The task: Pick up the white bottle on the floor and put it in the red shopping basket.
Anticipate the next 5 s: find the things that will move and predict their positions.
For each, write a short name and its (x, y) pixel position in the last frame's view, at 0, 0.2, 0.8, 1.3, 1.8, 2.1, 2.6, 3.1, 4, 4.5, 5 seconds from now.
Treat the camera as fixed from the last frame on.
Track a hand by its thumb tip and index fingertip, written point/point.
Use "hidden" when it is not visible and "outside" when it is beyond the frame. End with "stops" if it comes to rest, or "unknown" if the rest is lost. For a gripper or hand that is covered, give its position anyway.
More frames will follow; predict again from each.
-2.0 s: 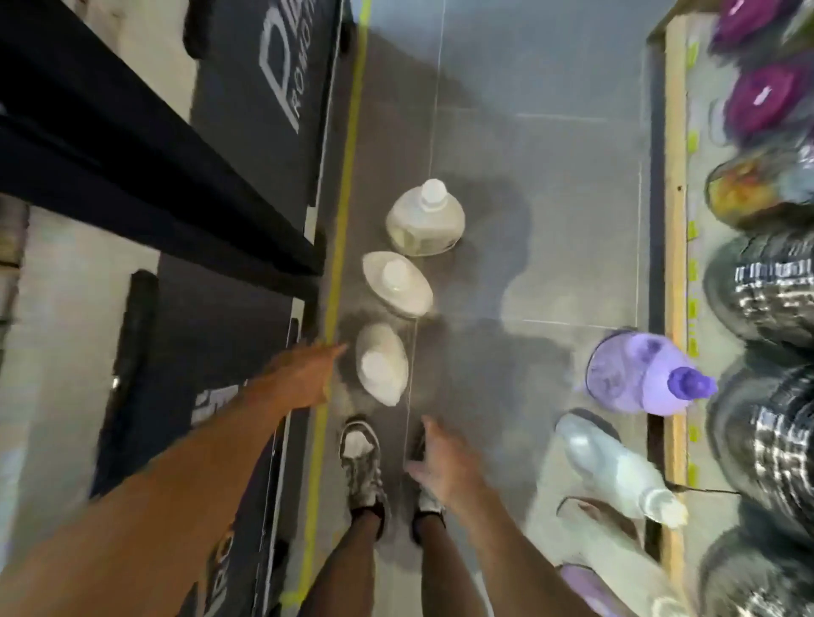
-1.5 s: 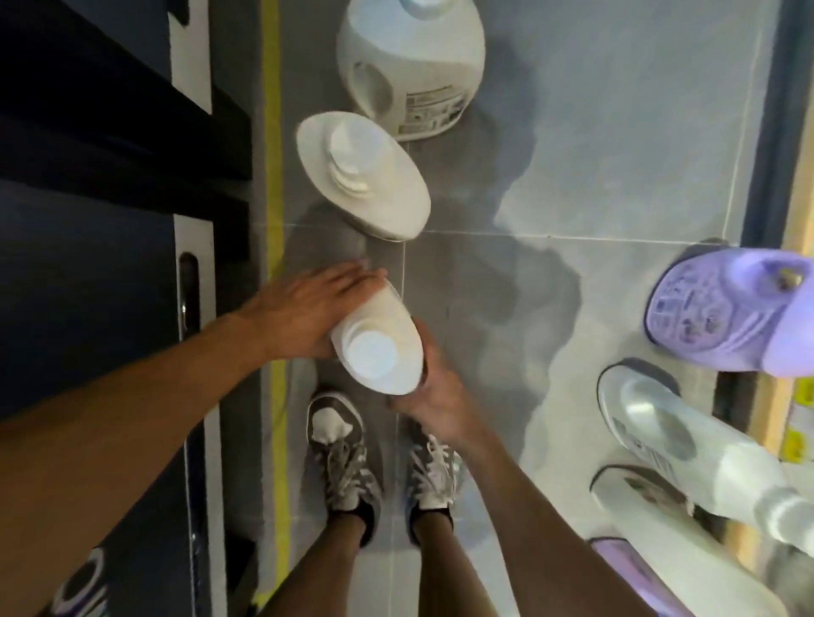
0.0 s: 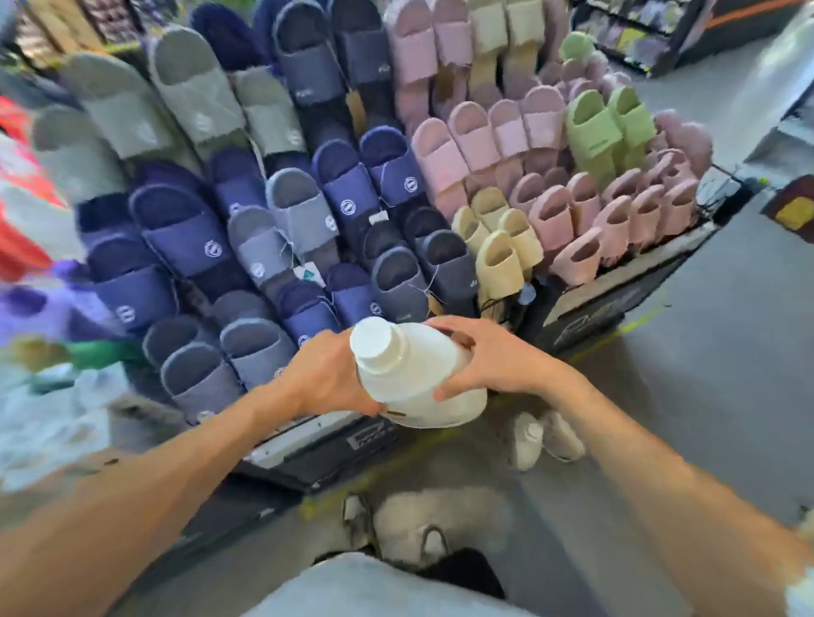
white detergent bottle: (417, 378) (312, 408) outside outside hidden hidden hidden outside outside outside hidden
left hand: (384, 403)/(378, 359) (284, 449)/(272, 391) outside unknown
right hand: (433, 395)/(420, 329) (323, 426)/(298, 354) outside unknown

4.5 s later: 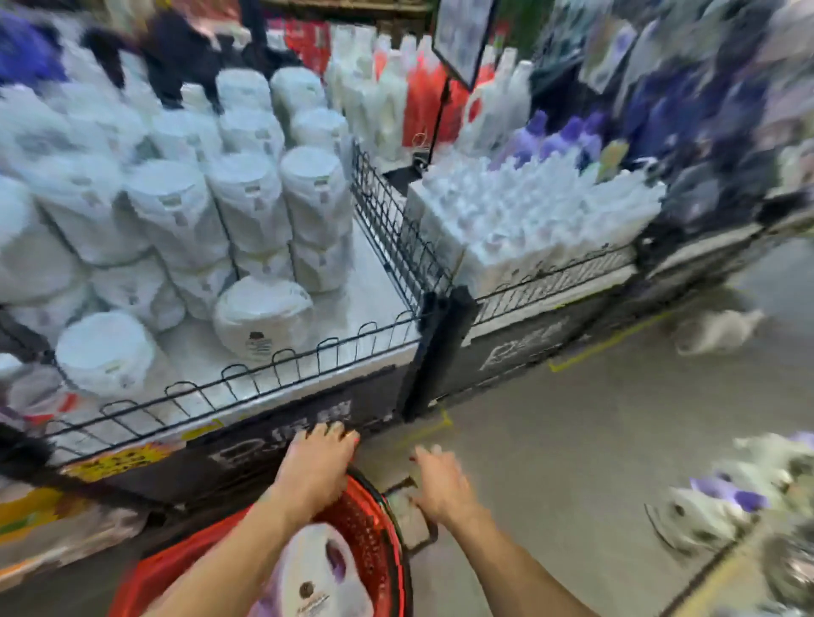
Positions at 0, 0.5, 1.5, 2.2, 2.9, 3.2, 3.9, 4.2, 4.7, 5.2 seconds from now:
white detergent bottle: (703, 335) (703, 335) (703, 335) (703, 335) (703, 335) (703, 335) (703, 335) (708, 341) (756, 318) outside
left hand: (346, 477)/(356, 437) (727, 426)/(757, 378) outside outside outside outside (740, 311)/(750, 307) (725, 329)/(732, 325) (779, 300)/(779, 294) outside
right hand: (407, 490)/(414, 460) outside outside outside outside outside (755, 328)/(765, 334) (722, 334)/(736, 339) (785, 314)/(784, 310) outside

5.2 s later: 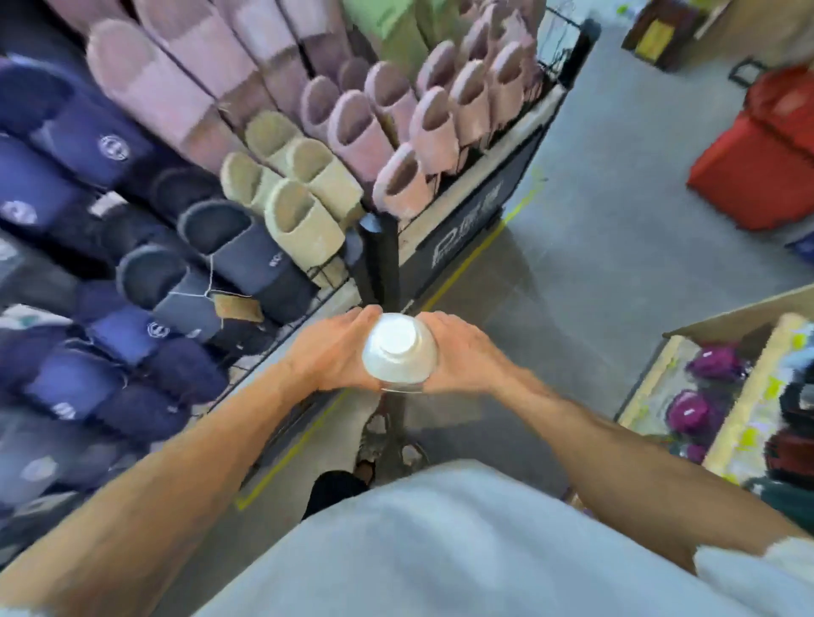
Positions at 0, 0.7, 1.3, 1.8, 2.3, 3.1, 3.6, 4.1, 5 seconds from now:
white detergent bottle: (399, 351) outside outside hidden hidden hidden outside outside outside
left hand: (389, 382)/(379, 319) outside unknown
right hand: (409, 389)/(416, 337) outside outside unknown

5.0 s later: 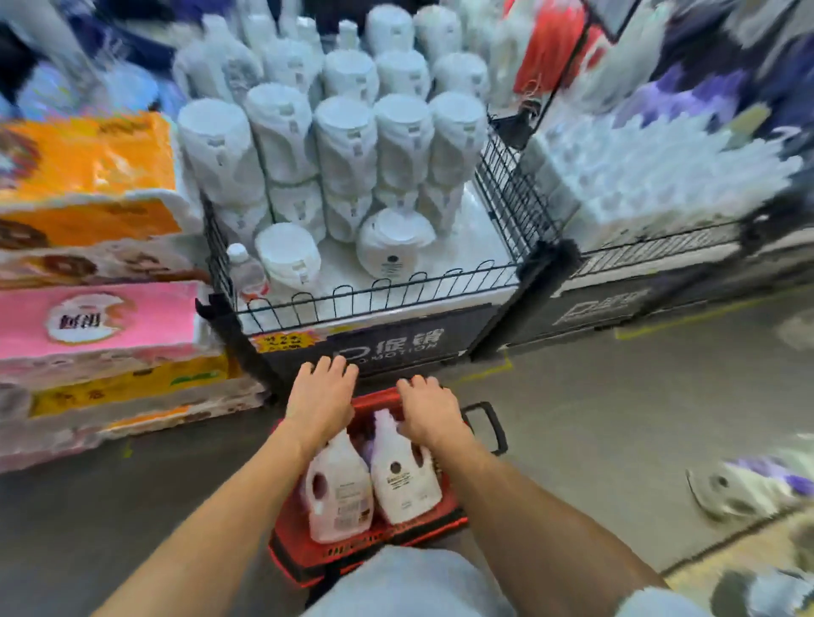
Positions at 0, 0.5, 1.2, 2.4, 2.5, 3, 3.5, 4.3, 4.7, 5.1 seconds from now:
white detergent bottle: (799, 331) (799, 331) (799, 331) (799, 331) (799, 331) (799, 331) (799, 331) (807, 343) outside outside
left hand: (347, 411)/(348, 376) (578, 408)/(592, 375) outside outside outside outside outside outside outside outside
right hand: (397, 424)/(404, 388) (673, 460)/(702, 435) outside outside outside outside outside outside outside outside

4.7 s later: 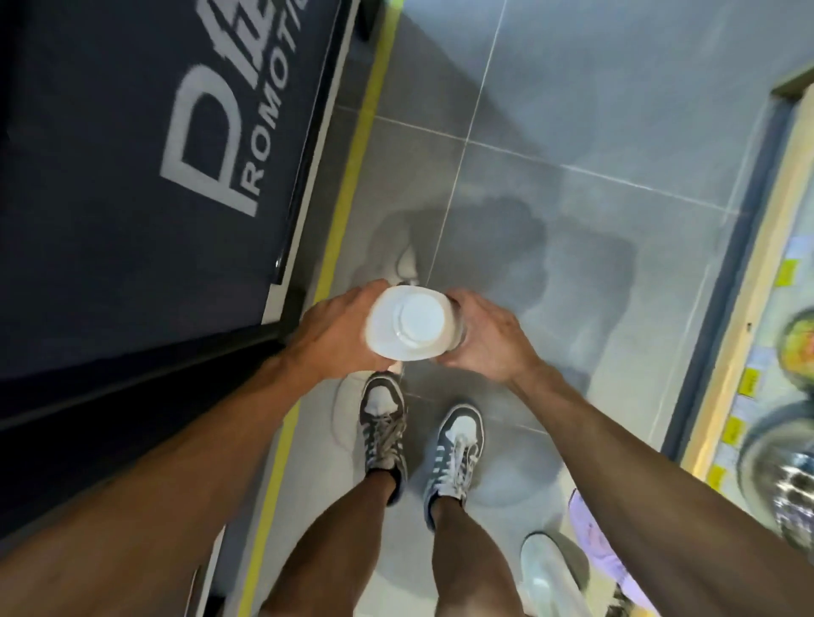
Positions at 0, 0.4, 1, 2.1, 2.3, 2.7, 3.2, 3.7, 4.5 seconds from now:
white detergent bottle: (413, 323) hidden hidden hidden hidden hidden hidden hidden outside

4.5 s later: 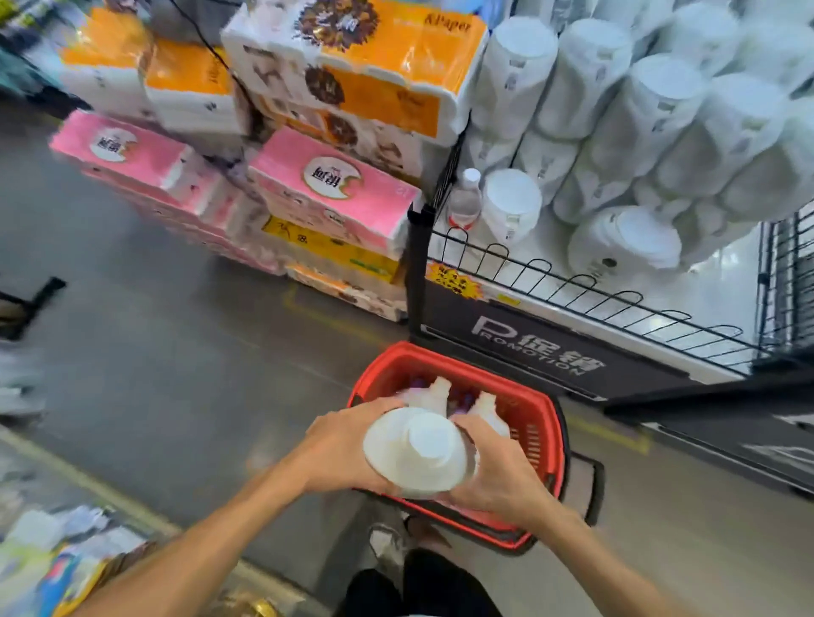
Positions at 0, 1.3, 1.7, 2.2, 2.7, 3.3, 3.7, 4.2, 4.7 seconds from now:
white detergent bottle: (417, 452) (399, 430) (402, 435) (402, 435) hidden hidden hidden hidden hidden
left hand: (410, 493)/(412, 405) (376, 412)/(379, 398) (398, 396)/(407, 374) (509, 463)/(540, 434) outside outside outside outside outside
right hand: (431, 495)/(444, 428) (402, 430)/(418, 419) (445, 415)/(453, 400) (558, 521)/(581, 505) outside outside outside outside outside

